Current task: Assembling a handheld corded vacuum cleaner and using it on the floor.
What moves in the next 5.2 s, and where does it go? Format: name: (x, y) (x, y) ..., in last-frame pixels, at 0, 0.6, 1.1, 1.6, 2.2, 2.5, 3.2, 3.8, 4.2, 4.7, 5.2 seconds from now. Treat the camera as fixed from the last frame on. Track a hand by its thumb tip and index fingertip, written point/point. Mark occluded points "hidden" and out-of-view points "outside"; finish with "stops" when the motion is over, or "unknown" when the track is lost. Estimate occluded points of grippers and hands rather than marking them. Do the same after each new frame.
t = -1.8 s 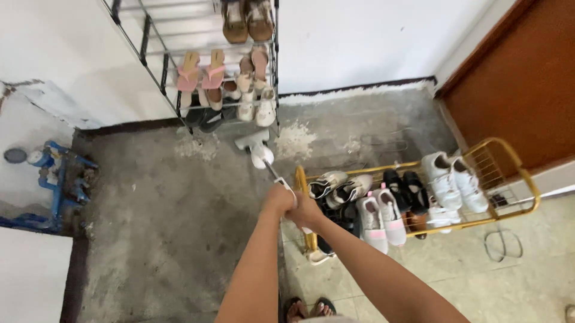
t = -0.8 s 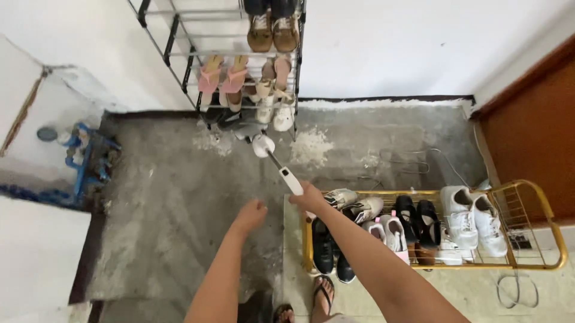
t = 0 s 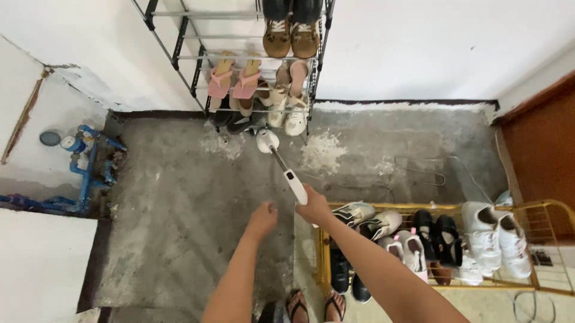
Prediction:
white corded stick vacuum cleaner: (274, 151) (277, 174) (247, 216) (205, 194) (213, 198) (254, 206) (181, 213) (197, 217) (250, 215) (178, 217) (184, 219)
left hand: (275, 210)/(270, 204) (293, 218)/(294, 186) (300, 234)/(305, 220) (239, 221)/(237, 202) (263, 226)/(260, 198) (326, 206)/(325, 189) (240, 207)/(239, 193) (264, 217)/(267, 204) (333, 201)/(327, 186) (243, 217)/(235, 202) (230, 228)/(217, 202)
right hand: (298, 206)/(300, 184) (308, 223)/(307, 202) (306, 259)/(304, 244) (257, 233)/(249, 212) (267, 227)/(263, 201) (339, 222)/(321, 200) (249, 222)/(236, 205) (275, 229)/(266, 210) (343, 211)/(349, 198) (239, 231)/(248, 213) (248, 227)/(246, 216)

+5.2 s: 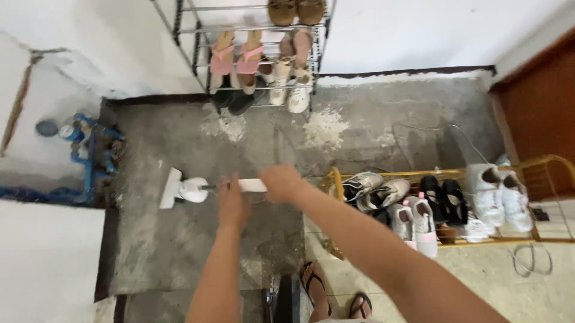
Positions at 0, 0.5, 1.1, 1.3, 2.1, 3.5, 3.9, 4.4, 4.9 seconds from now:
white corded stick vacuum cleaner: (207, 188) (310, 176) (384, 155) (381, 150) (400, 143) (377, 83) (359, 87) (382, 95) (382, 101)
left hand: (248, 197)/(233, 174) (358, 164)/(351, 154) (408, 171)/(421, 156) (402, 177)/(413, 148) (434, 160)/(429, 141) (347, 122)/(346, 117) (383, 118)/(380, 124) (399, 117)/(399, 126) (395, 126)/(394, 136)
right hand: (268, 192)/(264, 182) (383, 173)/(386, 159) (447, 182)/(453, 173) (425, 188)/(431, 167) (449, 159)/(460, 146) (389, 116)/(391, 111) (375, 122)/(382, 117) (385, 119)/(390, 120) (387, 127)/(387, 127)

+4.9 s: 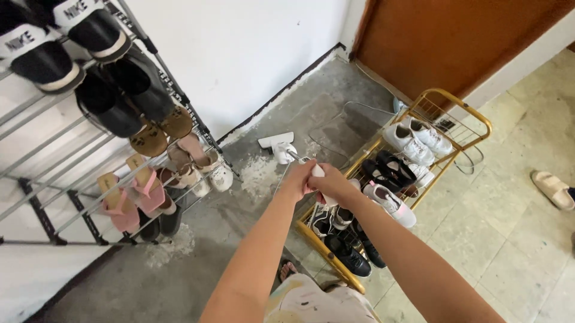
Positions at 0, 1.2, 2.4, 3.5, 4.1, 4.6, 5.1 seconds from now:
white corded stick vacuum cleaner: (289, 153) (225, 156) (285, 77) (314, 60) (282, 86) (218, 121) (208, 142)
left hand: (313, 160)/(319, 168) (243, 182)/(245, 187) (258, 99)/(264, 114) (254, 105)/(257, 113) (262, 129)/(263, 135) (219, 151)/(224, 158) (234, 162)/(238, 171)
right hand: (310, 182)/(310, 177) (206, 194)/(220, 190) (269, 95)/(276, 97) (308, 84)/(311, 84) (271, 122)/(278, 121) (206, 154)/(215, 154) (202, 172)/(208, 176)

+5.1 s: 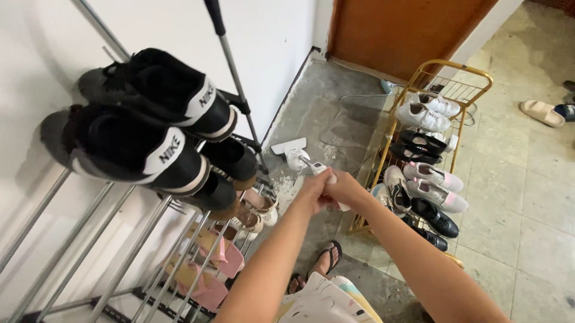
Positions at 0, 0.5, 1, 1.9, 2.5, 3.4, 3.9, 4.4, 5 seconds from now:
white corded stick vacuum cleaner: (301, 160) (333, 140) (341, 115) (342, 52) (361, 78) (407, 103) (385, 74) (373, 46) (390, 80)
left hand: (329, 168)/(333, 176) (363, 154)/(367, 160) (353, 135)/(358, 142) (345, 88)/(346, 97) (395, 96)/(394, 107) (437, 120)/(434, 130) (393, 92)/(393, 107) (351, 97)/(349, 103) (376, 132)/(375, 133)
right hand: (321, 187)/(323, 189) (359, 168)/(361, 161) (352, 142)/(355, 136) (357, 85)/(363, 75) (395, 99)/(397, 98) (439, 130)/(437, 125) (395, 96)/(395, 94) (377, 81)/(385, 73) (406, 111)/(402, 106)

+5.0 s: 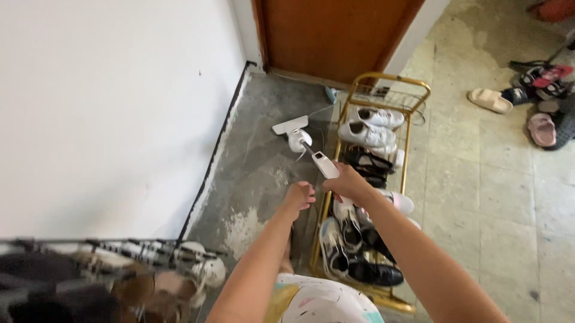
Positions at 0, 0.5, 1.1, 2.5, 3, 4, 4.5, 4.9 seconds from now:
white corded stick vacuum cleaner: (305, 145) (291, 242) (256, 214) (347, 214) (355, 199) (366, 185) (391, 172) (369, 130)
left hand: (309, 186)/(310, 184) (326, 227)/(329, 231) (298, 226)/(291, 214) (387, 215)/(375, 197) (391, 203)/(362, 189) (399, 195)/(391, 191) (387, 144)/(391, 143) (379, 117)/(380, 115)
right hand: (325, 186)/(323, 173) (354, 280)/(338, 252) (313, 256)/(304, 233) (435, 246)/(412, 226) (437, 216)/(415, 203) (429, 190)/(406, 172) (460, 156)/(435, 145) (426, 122)/(406, 110)

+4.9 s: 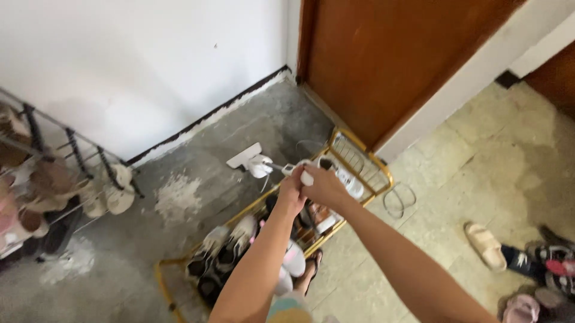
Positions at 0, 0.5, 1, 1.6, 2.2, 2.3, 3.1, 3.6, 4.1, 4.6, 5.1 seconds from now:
white corded stick vacuum cleaner: (268, 166) (301, 136) (307, 122) (334, 100) (354, 68) (353, 64) (418, 77) (484, 127) (508, 182) (489, 201) (455, 199)
left hand: (298, 166)/(303, 166) (331, 132)/(336, 134) (333, 126)/(338, 126) (355, 111)/(359, 110) (366, 85)/(372, 91) (368, 79)/(372, 89) (460, 73)/(452, 85) (532, 116)/(515, 129) (551, 181)/(540, 187) (501, 201)/(496, 202) (471, 227)/(474, 227)
right hand: (304, 190)/(302, 169) (345, 142)/(336, 128) (348, 130)/(343, 117) (372, 115)/(371, 104) (393, 80)/(388, 77) (387, 75)/(385, 69) (499, 73)/(484, 71) outside/(568, 123) outside outside (489, 227)/(489, 227)

